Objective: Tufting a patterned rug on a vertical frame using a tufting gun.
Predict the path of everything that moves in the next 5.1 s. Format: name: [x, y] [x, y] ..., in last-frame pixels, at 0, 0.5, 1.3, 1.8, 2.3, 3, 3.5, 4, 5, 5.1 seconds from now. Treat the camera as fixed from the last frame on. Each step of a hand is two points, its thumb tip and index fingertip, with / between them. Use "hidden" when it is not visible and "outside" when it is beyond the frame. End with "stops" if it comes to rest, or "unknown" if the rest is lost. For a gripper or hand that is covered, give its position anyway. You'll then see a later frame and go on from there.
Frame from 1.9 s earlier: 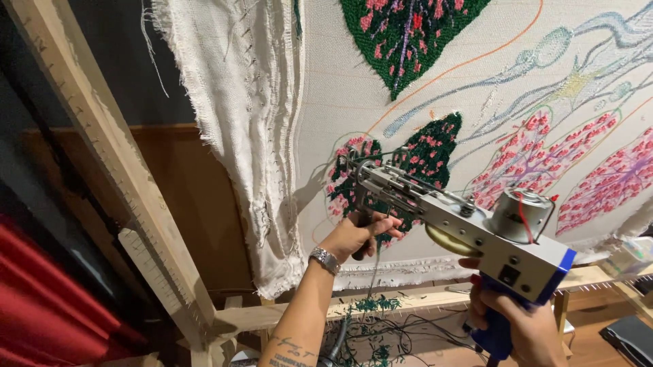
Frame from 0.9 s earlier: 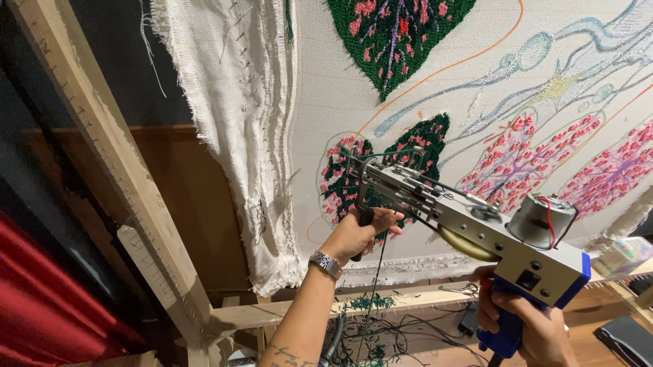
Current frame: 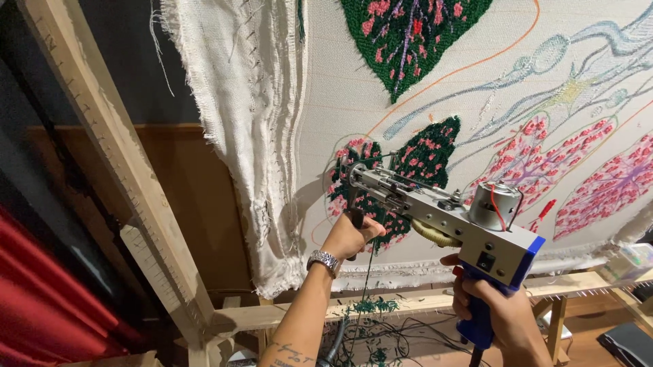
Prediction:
silver and blue tufting gun: [453, 222] [435, 211] [426, 204] [440, 212] [475, 230] [470, 230] [458, 224] [444, 219] [430, 221] [432, 222]
left hand: [380, 227]/[381, 232] [381, 210]/[378, 217] [380, 200]/[375, 196] [378, 205]/[380, 197] [393, 220]/[395, 222] [337, 164]/[331, 158] [368, 214]/[364, 221] [384, 223]/[381, 212] [384, 222]/[373, 219] [384, 222]/[376, 220]
right hand: [467, 283]/[448, 263] [443, 268]/[431, 252] [429, 260]/[424, 250] [444, 269]/[437, 242] [484, 290]/[465, 260] [480, 293]/[465, 265] [470, 285]/[456, 260] [456, 279]/[443, 253] [440, 284]/[433, 264] [443, 284]/[434, 264]

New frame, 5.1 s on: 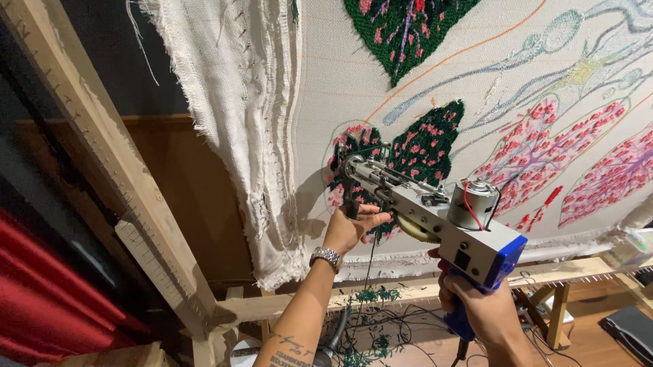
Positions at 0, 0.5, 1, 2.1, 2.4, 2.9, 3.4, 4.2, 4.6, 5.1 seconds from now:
silver and blue tufting gun: [436, 215] [437, 217] [475, 227] [459, 227] [454, 229] [448, 220] [435, 210] [404, 209] stops
left hand: [385, 215]/[377, 213] [384, 216]/[376, 213] [367, 197]/[365, 201] [374, 215]/[377, 210] [385, 224]/[393, 230] [385, 222]/[387, 225] [381, 208]/[384, 207] [360, 193]/[357, 198] [358, 193]/[359, 192] [359, 195]/[358, 191]
right hand: [447, 280]/[438, 259] [447, 283]/[441, 266] [486, 299]/[485, 275] [472, 296]/[456, 268] [470, 296]/[453, 269] [461, 284]/[445, 257] [444, 271]/[438, 256] [410, 269]/[405, 255] [415, 271]/[410, 255] [420, 276]/[414, 257]

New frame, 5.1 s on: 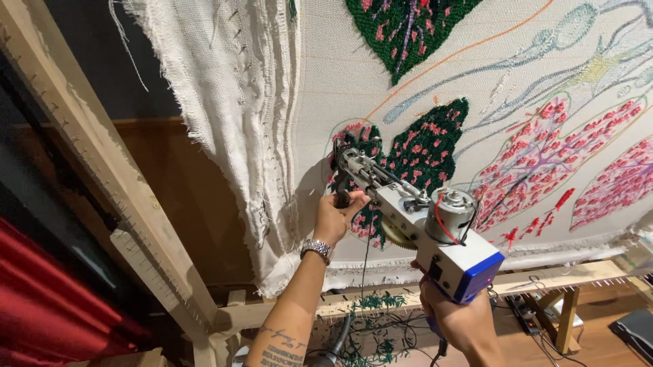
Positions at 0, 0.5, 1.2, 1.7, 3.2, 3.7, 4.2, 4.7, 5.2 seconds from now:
silver and blue tufting gun: [413, 217] [417, 216] [461, 226] [505, 254] [507, 258] [484, 239] [466, 229] [463, 227] [425, 211]
left hand: [363, 200]/[362, 197] [356, 199]/[361, 195] [382, 204]/[389, 204] [420, 231]/[425, 233] [417, 246]/[416, 246] [406, 225]/[407, 233] [393, 215]/[398, 218] [398, 214]/[396, 219] [377, 196]/[377, 203]
right hand: [425, 288]/[419, 267] [429, 286]/[426, 263] [467, 297]/[462, 274] [518, 329]/[499, 292] [529, 330]/[509, 300] [498, 311]/[475, 282] [480, 299]/[460, 270] [473, 295]/[460, 273] [432, 281]/[426, 258]

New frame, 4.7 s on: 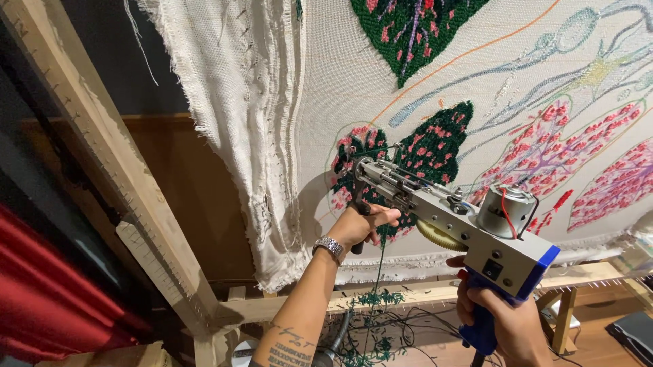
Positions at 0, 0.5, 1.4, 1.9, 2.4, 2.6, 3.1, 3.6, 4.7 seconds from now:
silver and blue tufting gun: [461, 224] [424, 208] [424, 208] [432, 210] [492, 233] [490, 233] [465, 224] [436, 212] [436, 207]
left hand: [397, 211]/[395, 217] [377, 195]/[377, 201] [376, 193]/[377, 194] [375, 193]/[375, 196] [407, 217]/[414, 221] [413, 224]/[408, 227] [401, 227]/[399, 227] [388, 207]/[390, 207] [383, 194]/[385, 196]
right hand: [471, 291]/[458, 270] [431, 277]/[425, 255] [433, 279]/[426, 259] [439, 285]/[429, 253] [502, 306]/[494, 275] [502, 308]/[492, 272] [476, 291]/[463, 262] [443, 276]/[439, 259] [445, 280]/[436, 256]

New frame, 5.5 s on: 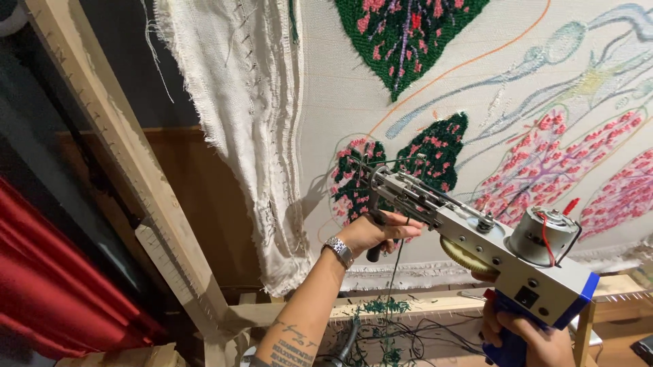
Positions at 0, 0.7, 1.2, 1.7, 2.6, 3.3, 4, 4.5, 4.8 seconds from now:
silver and blue tufting gun: [486, 245] [529, 246] [524, 252] [520, 252] [507, 253] [505, 259] [496, 266] [497, 251] [497, 252]
left hand: [414, 232]/[420, 230] [354, 168]/[342, 153] [340, 163]/[334, 161] [345, 171]/[341, 161] [351, 176]/[339, 169] [368, 219]/[361, 214] [406, 256]/[414, 243] [409, 255]/[407, 258] [405, 260]/[399, 262]
right hand: [503, 318]/[492, 291] [536, 336]/[508, 288] [531, 340]/[505, 294] [532, 343]/[500, 299] [520, 339]/[492, 300] [528, 345]/[498, 306] [514, 331]/[494, 317] [525, 310]/[494, 293] [526, 315]/[491, 293]

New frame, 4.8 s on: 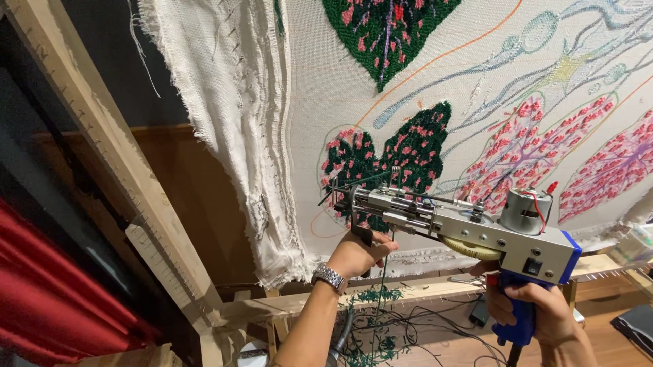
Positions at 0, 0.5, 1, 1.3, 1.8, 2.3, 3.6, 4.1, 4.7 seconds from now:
silver and blue tufting gun: [484, 233] [486, 236] [487, 240] [489, 242] [502, 245] [504, 245] [458, 212] [447, 207] [405, 198]
left hand: [396, 246]/[391, 250] [391, 250]/[387, 255] [386, 254]/[381, 253] [384, 256]/[375, 262] [402, 237]/[409, 246] [405, 249]/[407, 251] [374, 199]/[368, 221] [368, 199]/[360, 220] [350, 186]/[351, 202]
right hand: [513, 291]/[480, 273] [514, 295]/[482, 277] [517, 298]/[489, 286] [518, 299]/[490, 285] [535, 303]/[505, 287] [536, 304]/[502, 288] [471, 271]/[458, 250] [461, 266]/[445, 246] [414, 255]/[409, 243]

